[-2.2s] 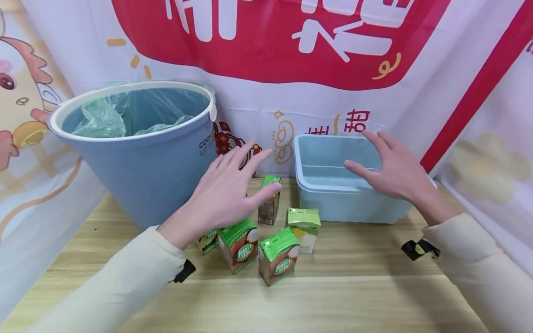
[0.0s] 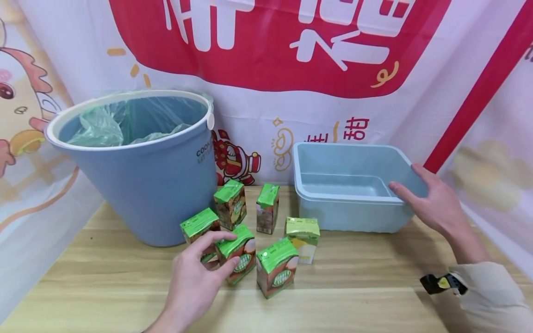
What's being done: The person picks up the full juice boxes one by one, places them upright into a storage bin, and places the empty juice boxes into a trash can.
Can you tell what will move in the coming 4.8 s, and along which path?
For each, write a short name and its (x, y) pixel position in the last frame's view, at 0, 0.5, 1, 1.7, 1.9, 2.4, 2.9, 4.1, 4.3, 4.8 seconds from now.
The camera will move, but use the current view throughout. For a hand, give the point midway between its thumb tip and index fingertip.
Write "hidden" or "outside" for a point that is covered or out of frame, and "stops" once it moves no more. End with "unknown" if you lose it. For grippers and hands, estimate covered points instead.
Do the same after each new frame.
green and brown coconut juice box: (237, 253) (236, 254) (237, 239) (253, 196) (263, 187) (286, 171) (301, 165) (330, 158) (331, 156) (334, 165)
left hand: (235, 246) (234, 243) (235, 230) (251, 183) (260, 172) (281, 154) (297, 147) (327, 141) (327, 140) (329, 147)

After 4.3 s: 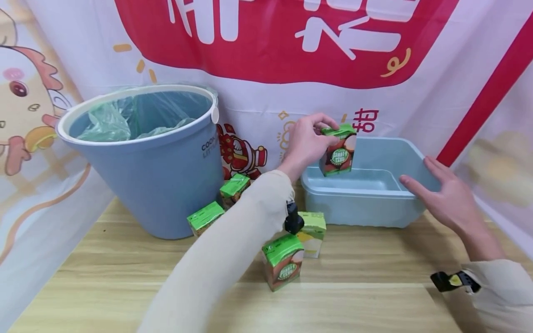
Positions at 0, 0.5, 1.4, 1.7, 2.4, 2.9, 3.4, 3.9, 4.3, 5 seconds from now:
green and brown coconut juice box: (337, 150) (341, 158) (340, 173) (343, 176) stops
left hand: (334, 133) (336, 140) (338, 159) (334, 165) (338, 170) (343, 163) (340, 153) (322, 154) (300, 171) (282, 221)

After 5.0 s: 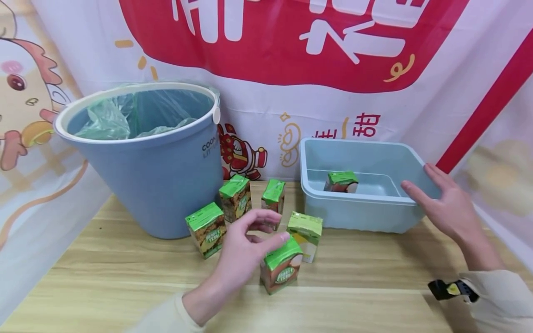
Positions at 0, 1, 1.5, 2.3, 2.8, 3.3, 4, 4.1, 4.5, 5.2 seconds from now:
green and brown coconut juice box: (281, 264) (279, 265) (278, 264) (266, 242) (266, 206) (287, 169) (309, 140) (311, 137) (325, 141) (331, 144)
left hand: (282, 224) (278, 256) (276, 256) (266, 231) (265, 190) (284, 148) (302, 117) (305, 116) (320, 121) (324, 127)

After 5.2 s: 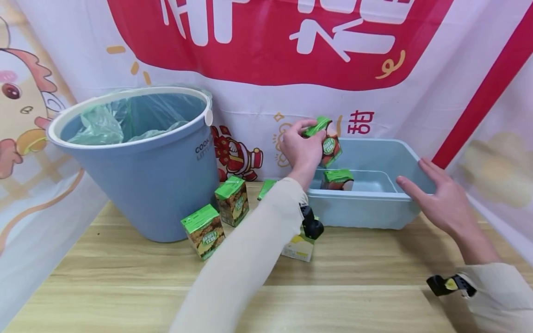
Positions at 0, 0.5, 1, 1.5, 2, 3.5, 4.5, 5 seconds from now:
green and brown coconut juice box: (325, 142) (329, 151) (334, 159) (333, 164) (334, 169) (324, 171) stops
yellow and light green juice box: (300, 246) (300, 246) (300, 246) (300, 246) (300, 246) (300, 246) (300, 246) (297, 235)
left hand: (317, 125) (325, 135) (333, 150) (329, 158) (328, 162) (334, 151) (296, 205) (297, 222)

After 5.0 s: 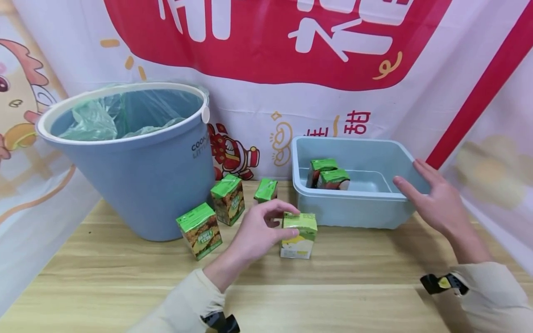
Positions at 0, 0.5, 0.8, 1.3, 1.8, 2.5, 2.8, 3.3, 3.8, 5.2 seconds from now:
yellow and light green juice box: (299, 236) (299, 236) (298, 236) (299, 234) (300, 222) (318, 174) (328, 162) (341, 156) (347, 168) (340, 184)
left hand: (294, 222) (294, 226) (295, 226) (297, 224) (296, 208) (311, 155) (323, 141) (336, 136) (342, 151) (335, 180)

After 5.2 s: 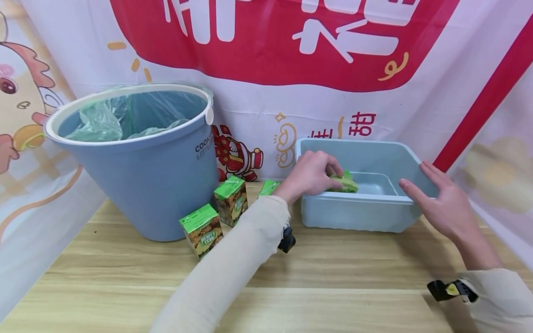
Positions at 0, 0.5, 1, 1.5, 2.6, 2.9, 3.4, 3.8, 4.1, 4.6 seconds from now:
left hand: (340, 182) (335, 184) (338, 179) (332, 172) (222, 136) (168, 129) (116, 120) (114, 123) (113, 126) (101, 127)

